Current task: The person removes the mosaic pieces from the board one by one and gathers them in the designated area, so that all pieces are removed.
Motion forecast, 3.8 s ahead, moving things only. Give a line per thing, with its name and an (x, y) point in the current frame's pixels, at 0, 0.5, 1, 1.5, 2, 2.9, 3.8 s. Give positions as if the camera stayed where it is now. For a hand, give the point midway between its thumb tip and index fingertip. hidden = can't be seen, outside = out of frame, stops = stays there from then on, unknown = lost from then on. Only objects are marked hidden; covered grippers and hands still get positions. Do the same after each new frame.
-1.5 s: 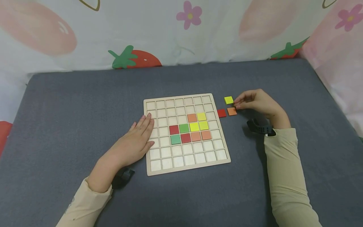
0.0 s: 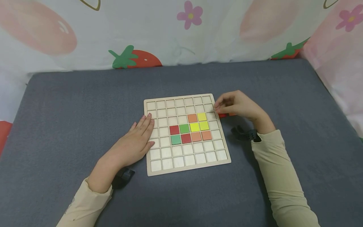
right hand: (211, 110) (203, 113) (195, 113) (191, 114) stops

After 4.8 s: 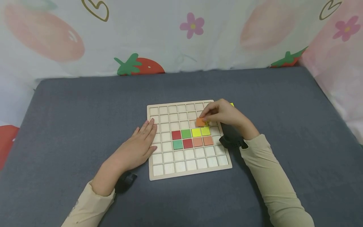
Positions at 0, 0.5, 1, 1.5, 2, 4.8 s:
orange square tile: (200, 122) (207, 121) (214, 120) (220, 118) (223, 117) (243, 113)
right hand: (198, 119) (204, 119) (211, 116) (216, 114) (219, 113) (237, 109)

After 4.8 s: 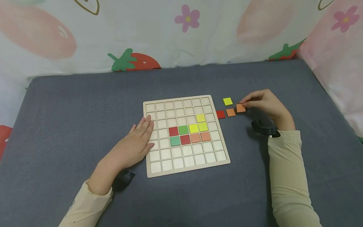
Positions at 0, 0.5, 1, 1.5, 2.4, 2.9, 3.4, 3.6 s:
right hand: (235, 105) (236, 106) (235, 106) (236, 106) (235, 102) (224, 104) (218, 106) (216, 107)

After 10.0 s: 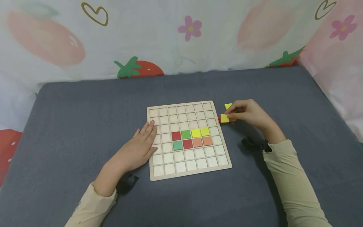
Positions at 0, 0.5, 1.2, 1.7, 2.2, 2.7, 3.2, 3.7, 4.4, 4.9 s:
yellow square tile: (225, 119) (231, 117) (240, 116) (244, 116) (248, 115) (254, 114) (256, 113) (257, 112) (254, 113) (253, 113)
right hand: (221, 115) (227, 114) (236, 113) (240, 113) (243, 112) (248, 111) (250, 110) (251, 109) (249, 109) (246, 108)

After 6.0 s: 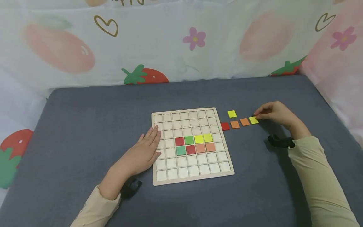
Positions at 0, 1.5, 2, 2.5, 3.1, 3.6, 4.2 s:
right hand: (248, 116) (238, 116) (232, 119) (223, 122) (215, 126) (211, 127) (204, 129)

